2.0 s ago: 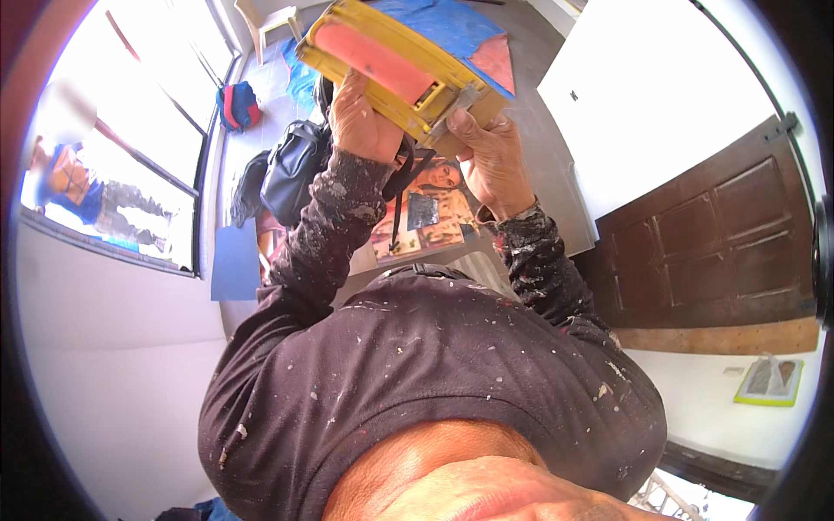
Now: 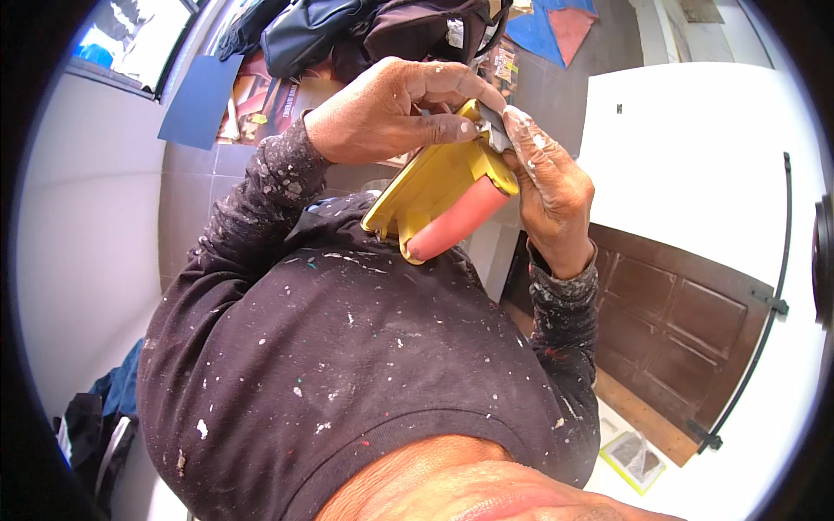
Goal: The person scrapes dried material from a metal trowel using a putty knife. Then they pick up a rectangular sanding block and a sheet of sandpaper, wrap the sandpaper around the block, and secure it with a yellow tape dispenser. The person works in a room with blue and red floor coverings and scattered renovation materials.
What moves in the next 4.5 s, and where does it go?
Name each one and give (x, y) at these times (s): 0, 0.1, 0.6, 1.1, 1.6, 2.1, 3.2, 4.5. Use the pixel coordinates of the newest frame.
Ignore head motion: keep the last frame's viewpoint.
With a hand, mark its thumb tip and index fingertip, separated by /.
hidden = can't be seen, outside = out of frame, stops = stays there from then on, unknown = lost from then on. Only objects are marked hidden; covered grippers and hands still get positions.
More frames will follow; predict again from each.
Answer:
yellow sanding block with red handle: (440, 186) (437, 186) (438, 183) (467, 184) (490, 203) (470, 218) (475, 208) (470, 198)
brown sandpaper sheet: (496, 125) (494, 121) (499, 115) (503, 123) (548, 165) (537, 195) (546, 197) (539, 193)
left hand: (474, 134)/(496, 104) (474, 142)/(494, 103) (489, 124)/(476, 79) (491, 121)/(496, 86) (522, 148)/(537, 137) (514, 171)/(530, 176) (523, 179)/(529, 180) (515, 172)/(536, 175)
right hand: (523, 161)/(508, 116) (521, 159)/(505, 114) (506, 143)/(500, 100) (511, 151)/(502, 119) (538, 187)/(553, 169) (542, 220)/(531, 205) (558, 219)/(549, 210) (525, 215)/(535, 197)

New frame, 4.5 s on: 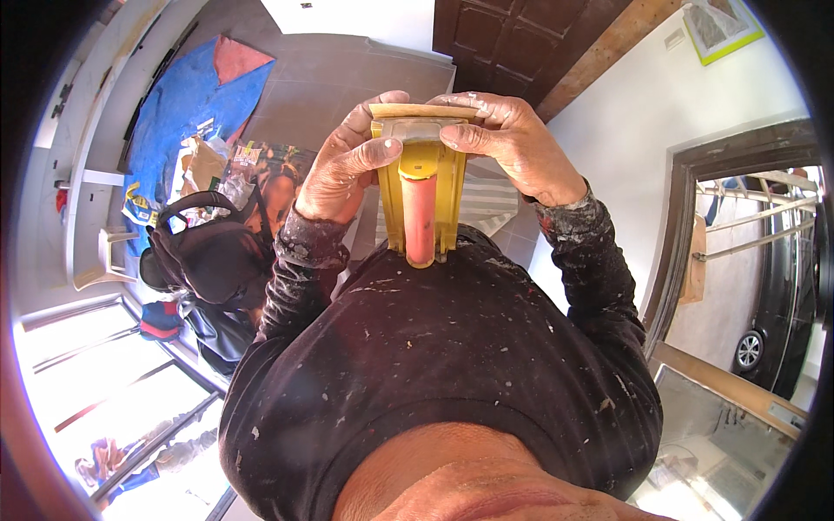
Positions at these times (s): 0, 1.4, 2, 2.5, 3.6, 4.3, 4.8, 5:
yellow sanding block with red handle: (421, 189) (411, 174) (409, 179) (411, 190) (420, 189) (432, 185) (432, 182) (414, 173)
brown sandpaper sheet: (424, 111) (411, 93) (403, 96) (402, 107) (421, 121) (435, 121) (437, 102) (405, 103)
left hand: (393, 138)/(406, 109) (380, 123)/(370, 113) (379, 128)/(393, 122) (393, 151)/(399, 137) (407, 164)/(379, 116) (425, 160)/(397, 114) (414, 154)/(387, 109) (393, 144)/(391, 100)
right hand: (445, 132)/(429, 113) (449, 89)/(442, 79) (420, 115)/(425, 124) (417, 138)/(427, 119) (428, 117)/(424, 113) (441, 122)/(434, 121) (437, 89)/(432, 91) (426, 94)/(424, 89)

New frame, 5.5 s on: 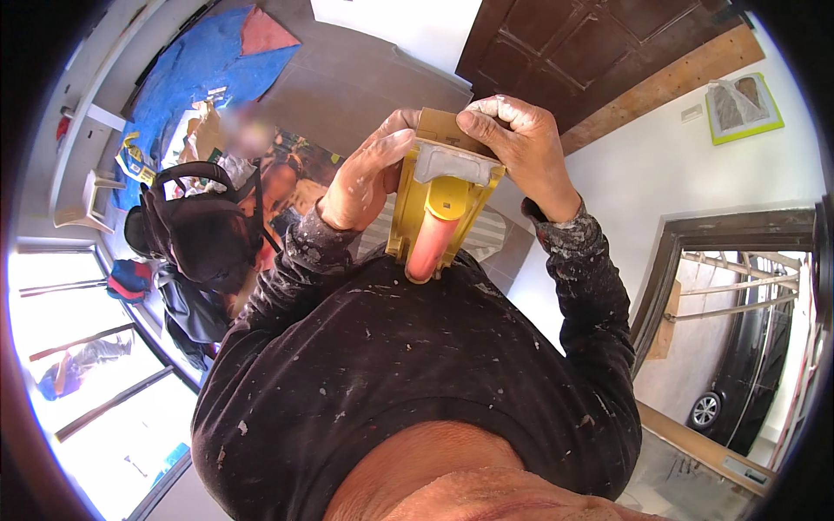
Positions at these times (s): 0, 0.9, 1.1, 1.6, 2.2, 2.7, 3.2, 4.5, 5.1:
yellow sanding block with red handle: (440, 208) (430, 224) (426, 223) (412, 225) (410, 221) (413, 238) (412, 227) (415, 218) (413, 215)
brown sandpaper sheet: (450, 129) (438, 138) (433, 145) (430, 144) (426, 149) (440, 156) (421, 147) (431, 143) (437, 148)
left hand: (415, 140)/(439, 124) (413, 149)/(434, 140) (412, 152)/(428, 140) (394, 155)/(427, 129) (409, 161)/(418, 134) (421, 165)/(429, 154) (401, 154)/(422, 139) (399, 137)/(418, 125) (408, 145)/(421, 132)
right hand: (460, 121)/(462, 121) (457, 149)/(452, 130) (449, 157)/(444, 136) (445, 161)/(444, 141) (441, 172)/(445, 147) (457, 174)/(456, 153) (458, 152)/(446, 148) (452, 151)/(445, 133) (465, 158)/(446, 149)

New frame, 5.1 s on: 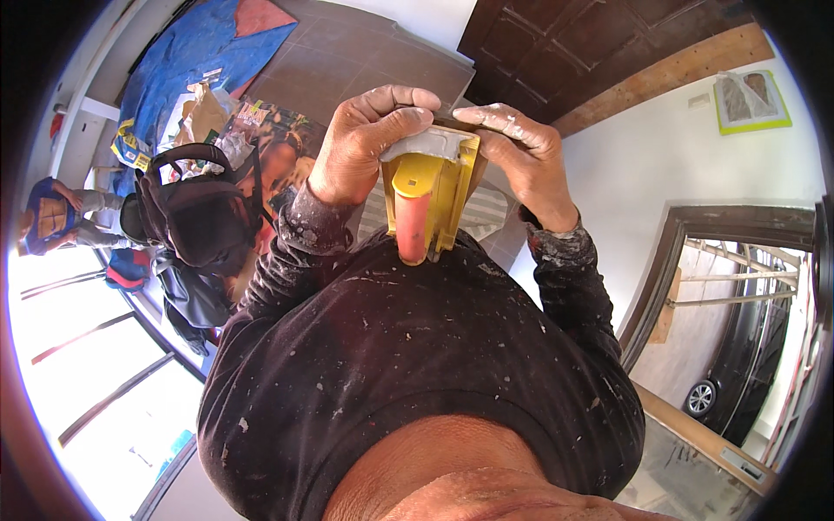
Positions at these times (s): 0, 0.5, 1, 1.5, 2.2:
yellow sanding block with red handle: (424, 189) (430, 195) (424, 196) (428, 197) (433, 205)
brown sandpaper sheet: (450, 120) (443, 114) (436, 121) (422, 115) (443, 134)
left hand: (420, 116)/(432, 103) (435, 117)/(428, 92) (425, 121)/(418, 103) (385, 107)/(422, 107) (418, 115)/(422, 119)
right hand: (479, 131)/(459, 122) (466, 119)/(457, 105) (437, 119)/(438, 117) (437, 117)/(443, 118) (451, 129)/(460, 134)

